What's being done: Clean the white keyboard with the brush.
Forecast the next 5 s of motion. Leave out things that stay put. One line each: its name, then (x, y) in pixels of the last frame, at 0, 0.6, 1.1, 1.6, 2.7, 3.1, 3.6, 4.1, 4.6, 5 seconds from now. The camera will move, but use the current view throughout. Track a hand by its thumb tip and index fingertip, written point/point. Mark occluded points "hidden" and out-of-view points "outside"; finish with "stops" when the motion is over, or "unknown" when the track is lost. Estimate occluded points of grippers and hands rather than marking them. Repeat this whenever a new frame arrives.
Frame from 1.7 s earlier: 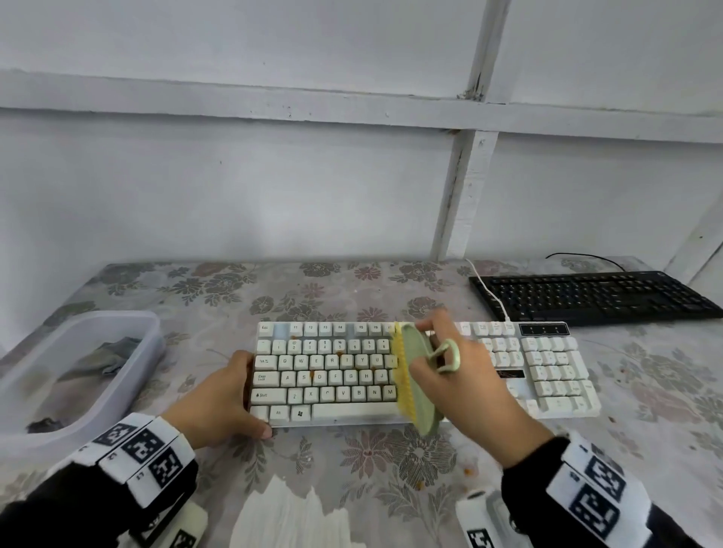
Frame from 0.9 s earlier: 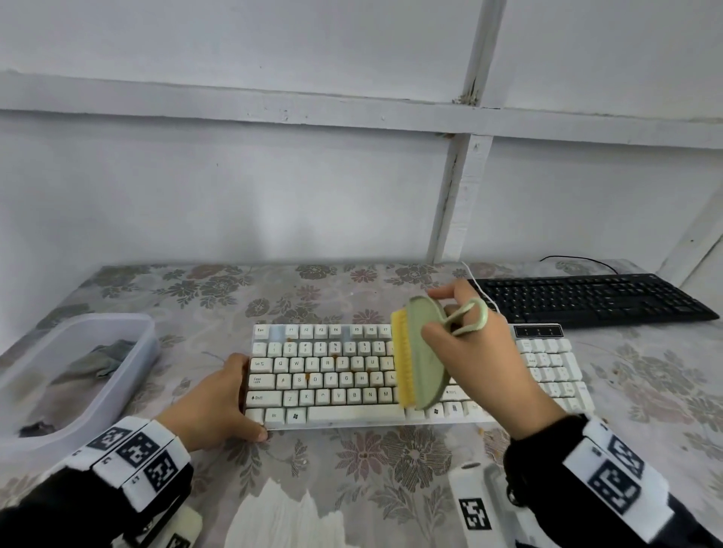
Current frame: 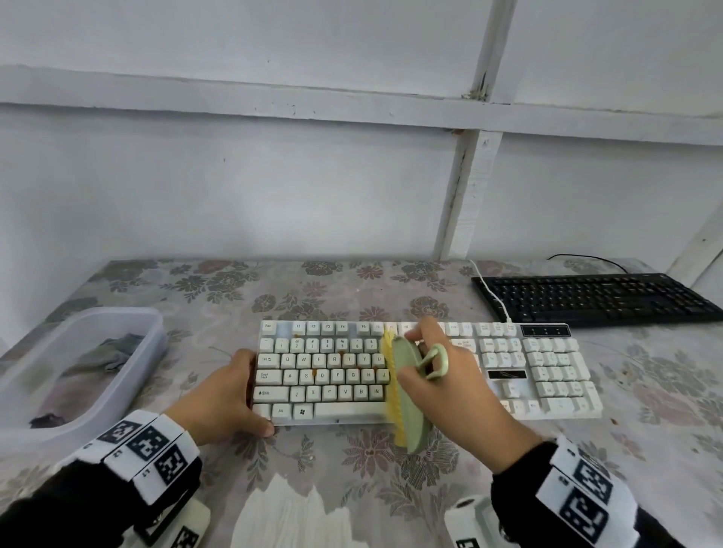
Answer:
green brush with yellow bristles: (404, 391) (404, 382) (405, 360) (398, 339) (400, 406) (389, 375) (380, 337) (384, 386) (370, 425) (370, 362)
right hand: (403, 362)/(404, 350) (403, 355)/(405, 345) (408, 326)/(408, 315) (408, 308)/(407, 290) (395, 366)/(395, 356) (390, 352)/(392, 341) (385, 308)/(386, 290) (385, 346)/(385, 333) (367, 386)/(371, 381) (371, 329)/(372, 318)

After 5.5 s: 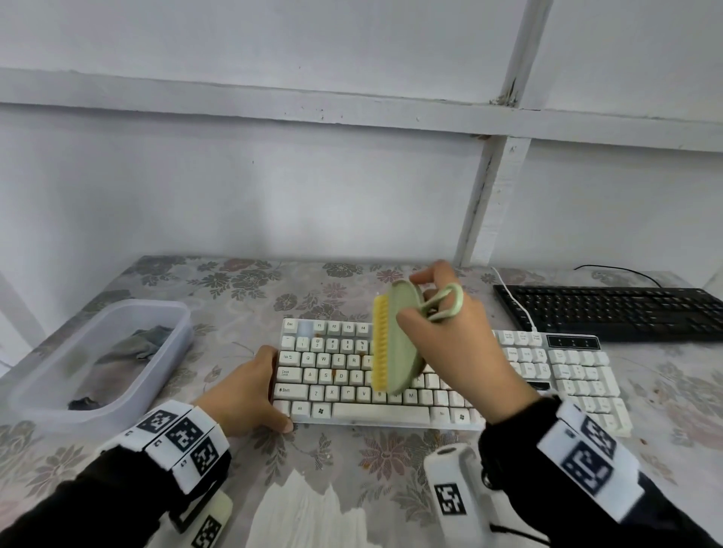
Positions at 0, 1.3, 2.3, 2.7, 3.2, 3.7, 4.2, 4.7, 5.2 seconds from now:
green brush with yellow bristles: (396, 338) (383, 339) (365, 407) (364, 372) (360, 351) (363, 353) (346, 403) (346, 405) (345, 415)
right hand: (406, 305)/(408, 287) (391, 311)/(394, 295) (364, 375)/(368, 360) (362, 343)/(366, 332) (363, 322)/(368, 307) (366, 323)/(371, 307) (339, 365)/(340, 348) (336, 364)/(338, 351) (338, 381)/(342, 366)

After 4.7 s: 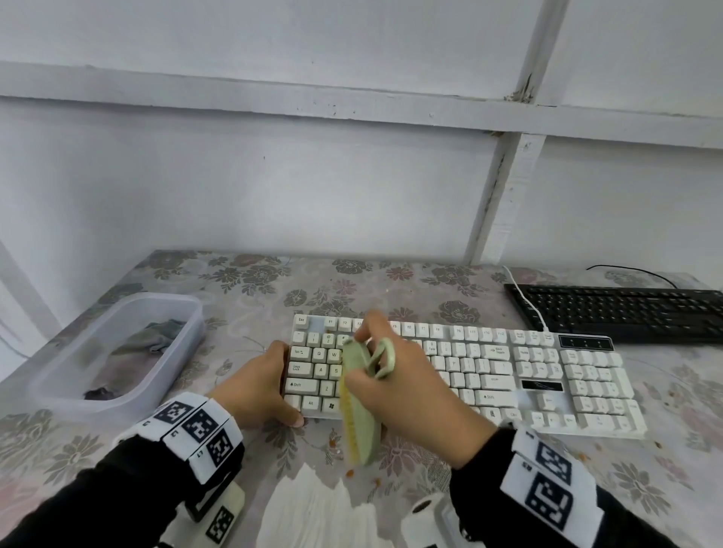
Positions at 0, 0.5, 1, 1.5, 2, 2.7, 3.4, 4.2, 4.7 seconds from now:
green brush with yellow bristles: (358, 401) (357, 411) (346, 387) (346, 370) (342, 364) (327, 380) (335, 398) (335, 368) (324, 398)
right hand: (349, 360)/(351, 346) (350, 376)/(355, 361) (339, 359)/(345, 344) (341, 344)/(347, 330) (338, 333)/(344, 318) (324, 355)/(330, 340) (337, 367)/(343, 354) (340, 332)/(344, 318) (323, 362)/(327, 348)

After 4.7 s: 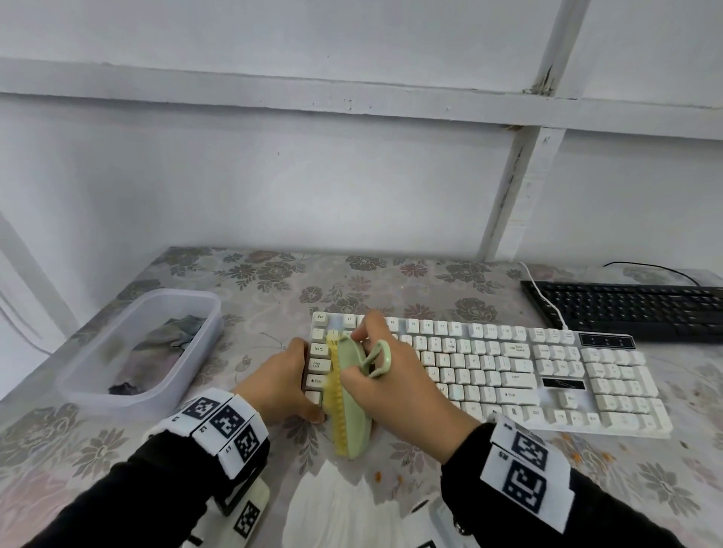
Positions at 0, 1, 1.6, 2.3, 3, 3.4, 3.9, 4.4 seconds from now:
green brush with yellow bristles: (349, 395) (339, 382) (363, 298) (347, 321) (394, 325) (376, 323) (361, 323) (372, 319)
right hand: (347, 359)/(351, 345) (335, 356)/(343, 340) (359, 289)/(366, 283) (336, 313)/(346, 326) (393, 324)/(389, 326) (365, 309)/(379, 325) (349, 308)/(353, 317) (359, 302)/(366, 312)

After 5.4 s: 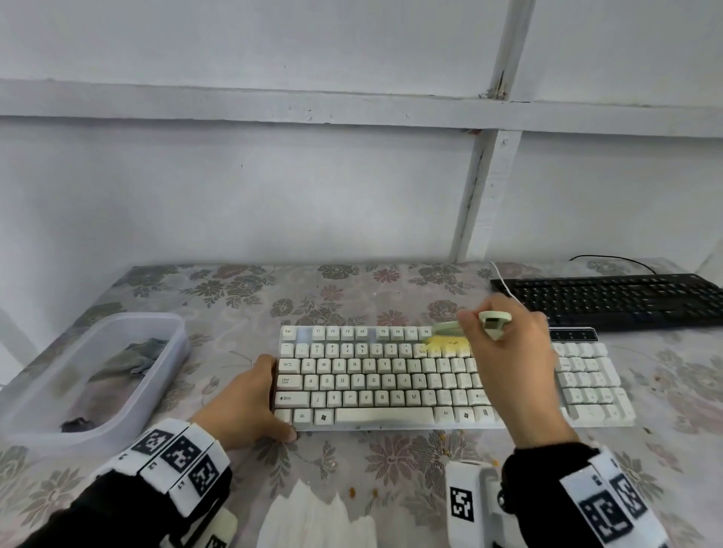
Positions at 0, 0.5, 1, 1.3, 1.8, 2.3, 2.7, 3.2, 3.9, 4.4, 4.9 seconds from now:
green brush with yellow bristles: (465, 332) (477, 333) (480, 335) (541, 326) (569, 329) (602, 329) (581, 311) (306, 352) (326, 355) (345, 361) (331, 357)
right hand: (455, 310)/(467, 331) (473, 310)/(481, 329) (483, 322)/(487, 338) (541, 306)/(548, 327) (570, 311)/(577, 330) (610, 313)/(618, 334) (571, 293)/(575, 308) (297, 339)/(303, 342) (303, 349)/(306, 350) (334, 349)/(335, 352) (319, 347)/(322, 353)

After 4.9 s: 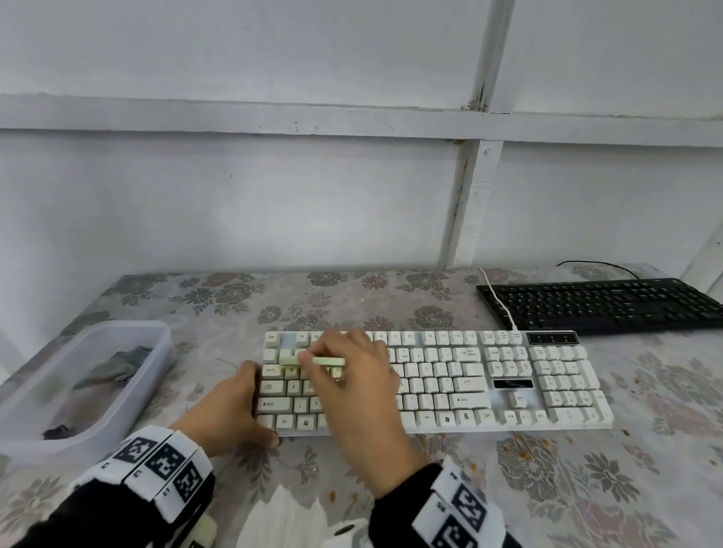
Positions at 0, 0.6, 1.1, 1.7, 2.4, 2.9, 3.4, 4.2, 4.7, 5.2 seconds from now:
green brush with yellow bristles: (310, 362) (424, 355) (457, 352) (491, 355) (552, 350) (595, 343) (597, 348) (603, 338) (282, 372) (300, 375)
right hand: (298, 351)/(300, 358) (418, 343)/(425, 358) (447, 336)/(452, 351) (486, 345)/(492, 352) (546, 337)/(552, 346) (588, 329)/(600, 344) (595, 337)/(605, 350) (592, 319)/(598, 331) (268, 357)/(276, 364) (285, 361)/(297, 368)

